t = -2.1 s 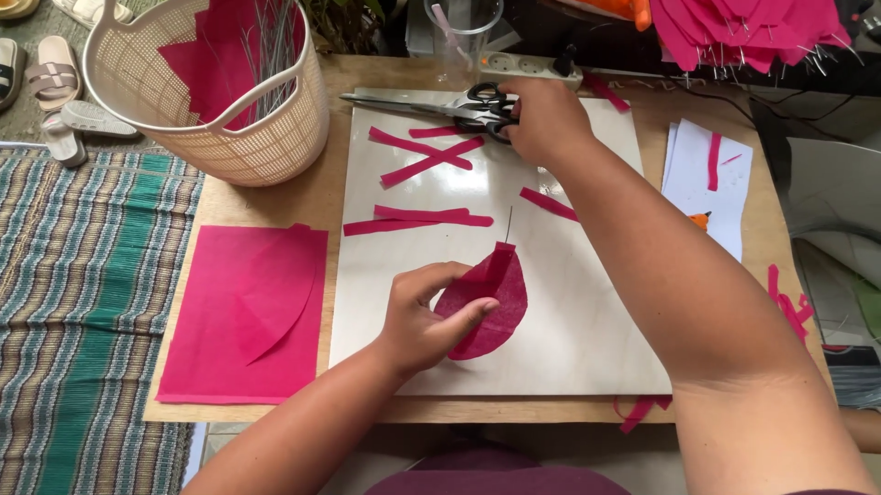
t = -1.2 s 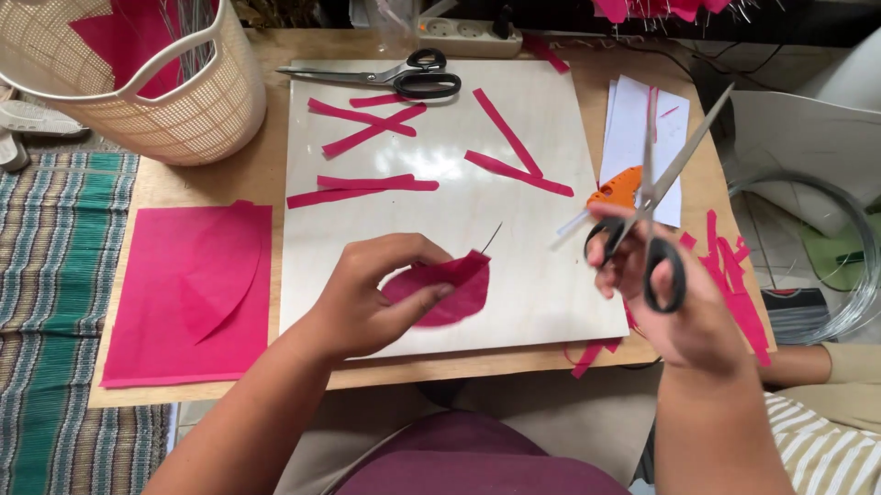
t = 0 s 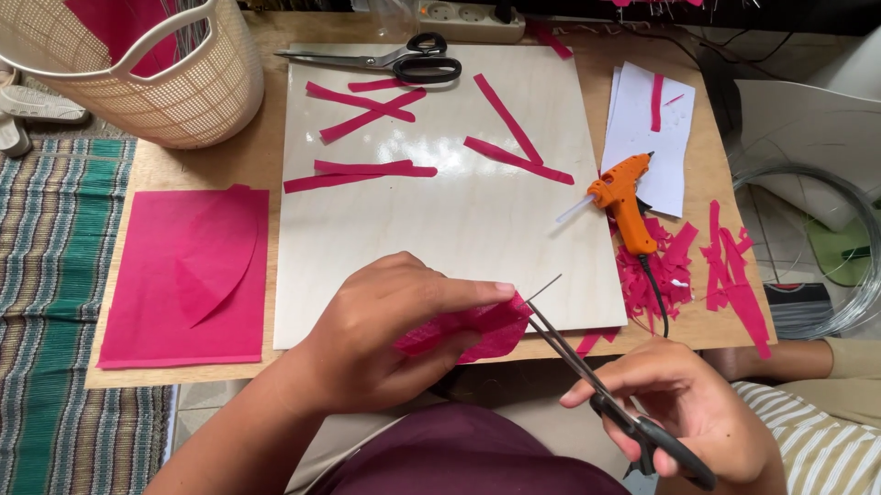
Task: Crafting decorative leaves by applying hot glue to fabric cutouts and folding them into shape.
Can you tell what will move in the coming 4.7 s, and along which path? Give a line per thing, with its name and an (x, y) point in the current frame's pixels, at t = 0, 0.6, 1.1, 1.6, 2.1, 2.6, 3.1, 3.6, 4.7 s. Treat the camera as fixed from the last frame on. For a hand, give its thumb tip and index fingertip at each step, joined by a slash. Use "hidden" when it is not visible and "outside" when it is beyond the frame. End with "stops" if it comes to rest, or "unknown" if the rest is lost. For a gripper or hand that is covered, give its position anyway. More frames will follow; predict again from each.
small black-handled scissors: (603, 393) (605, 400) (591, 391) (576, 393) (569, 397) (560, 397) (565, 396) (570, 372) (573, 239)
pink fabric leaf with wire stem: (468, 330) (460, 329) (458, 332) (447, 348) (437, 365) (441, 371) (447, 364) (458, 346) (357, 171)
left hand: (472, 325)/(499, 293) (464, 320)/(492, 291) (458, 324)/(486, 292) (459, 350)/(467, 277) (452, 363)/(454, 255) (455, 368)/(460, 251) (460, 356)/(470, 238) (473, 340)/(486, 222) (360, 165)/(364, 170)
right hand: (653, 459)/(563, 408) (650, 462)/(573, 405) (634, 461)/(567, 415) (635, 462)/(556, 429) (625, 455)/(554, 441) (628, 456)/(556, 447) (614, 445)/(561, 446) (617, 411)/(555, 421) (563, 281)/(569, 244)

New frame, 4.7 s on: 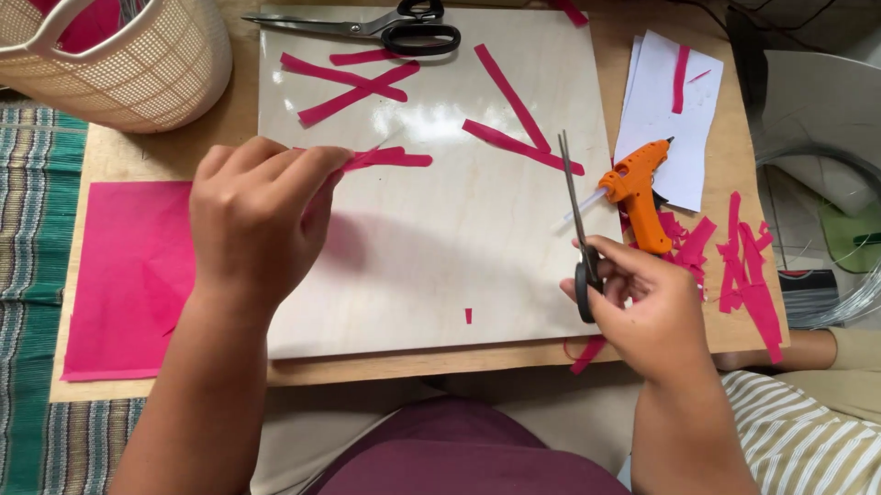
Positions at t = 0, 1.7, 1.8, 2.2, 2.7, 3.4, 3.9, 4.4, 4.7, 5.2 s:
small black-handled scissors: (582, 241) (538, 248) (532, 250) (515, 252) (523, 255) stops
pink fabric leaf with wire stem: (337, 166) (320, 199) stops
tiny pink fabric scrap: (468, 316) (468, 316) (468, 316) (468, 316) (477, 336) hidden hidden hidden hidden hidden
right hand: (569, 287)/(578, 245) (553, 300)/(551, 252) (541, 300)/(547, 249) (528, 291)/(534, 251) (478, 341)/(481, 345) (705, 283)/(730, 243) (575, 362)/(608, 334) (651, 311)/(652, 311) (755, 268)/(765, 264) (757, 289)/(728, 237)

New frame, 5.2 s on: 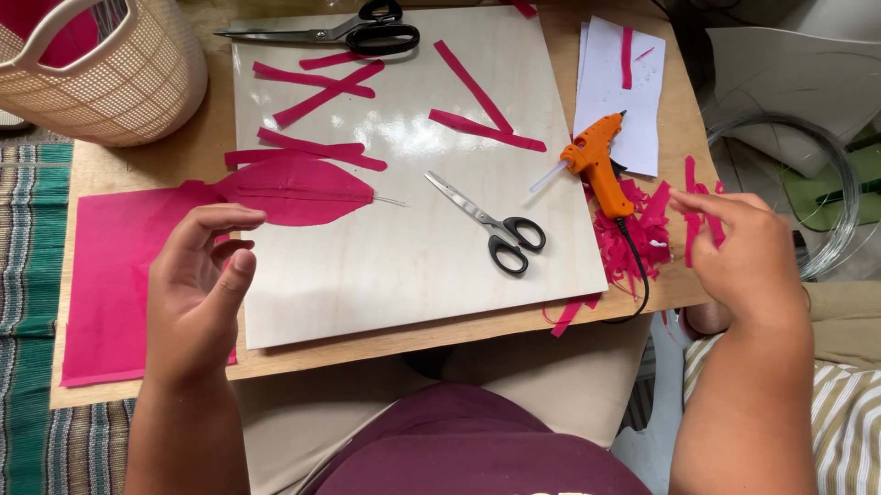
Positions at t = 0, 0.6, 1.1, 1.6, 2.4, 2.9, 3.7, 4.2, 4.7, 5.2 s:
pink fabric leaf with wire stem: (296, 191) (296, 191) (296, 191) (296, 191) (296, 191) (293, 188) outside outside outside hidden
left hand: (248, 248)/(254, 221) (219, 264)/(218, 235) (199, 266)/(189, 239) (252, 261)/(247, 238) (444, 330)/(432, 332) outside (180, 348)/(178, 327) (185, 340)/(182, 317) (202, 341)/(199, 320) (168, 337)/(167, 317)
right hand: (709, 237)/(677, 192) (720, 258)/(728, 207) (731, 328)/(719, 298) (735, 431)/(727, 387) (448, 336)/(422, 243) (405, 210)/(408, 198) outside outside outside outside

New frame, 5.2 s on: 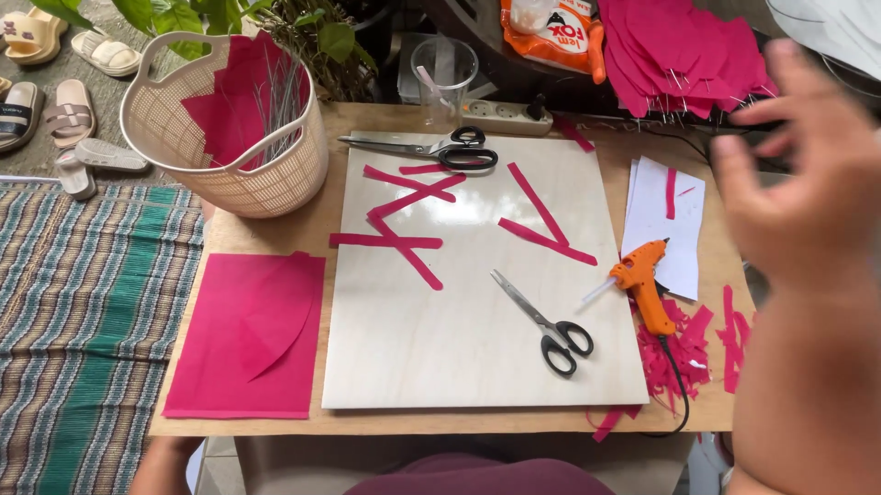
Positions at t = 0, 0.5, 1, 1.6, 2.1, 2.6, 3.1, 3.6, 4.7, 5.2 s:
pink fabric leaf cutout: (277, 316) (277, 316) (277, 316) (289, 314) (423, 311) (453, 343) (439, 323) (457, 340) stops
left hand: (221, 379)/(224, 359) (167, 357)/(165, 352) (257, 324)/(230, 300) (265, 329)/(262, 323) (395, 331)/(417, 309) (417, 372)/(424, 362) (428, 379)/(425, 350) (424, 373)/(424, 340) (278, 100)/(274, 103) (255, 74)/(257, 84)

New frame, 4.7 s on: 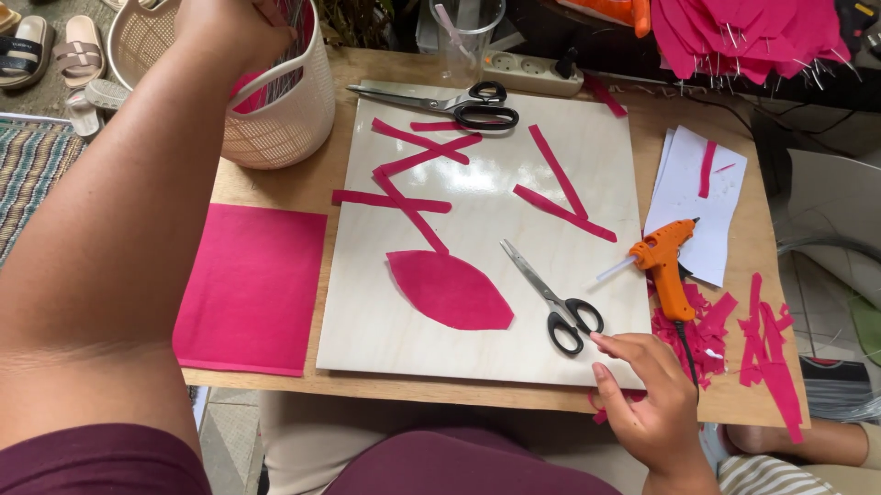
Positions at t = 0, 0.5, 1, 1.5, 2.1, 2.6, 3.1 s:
thin metal wire: hidden hidden hidden (504, 295) (477, 298) (467, 291) (462, 291)
left hand: (285, 34)/(280, 37) outside/(261, 12) outside (474, 265)/(467, 275) (461, 282)/(452, 276) (452, 284)/(443, 282) (441, 280)/(431, 278)
right hand: (602, 363)/(598, 341) (602, 365)/(595, 343) (605, 362)/(602, 341) (587, 322)/(579, 315) (558, 346)/(553, 343) (552, 350)/(549, 345) (537, 357)/(538, 348)

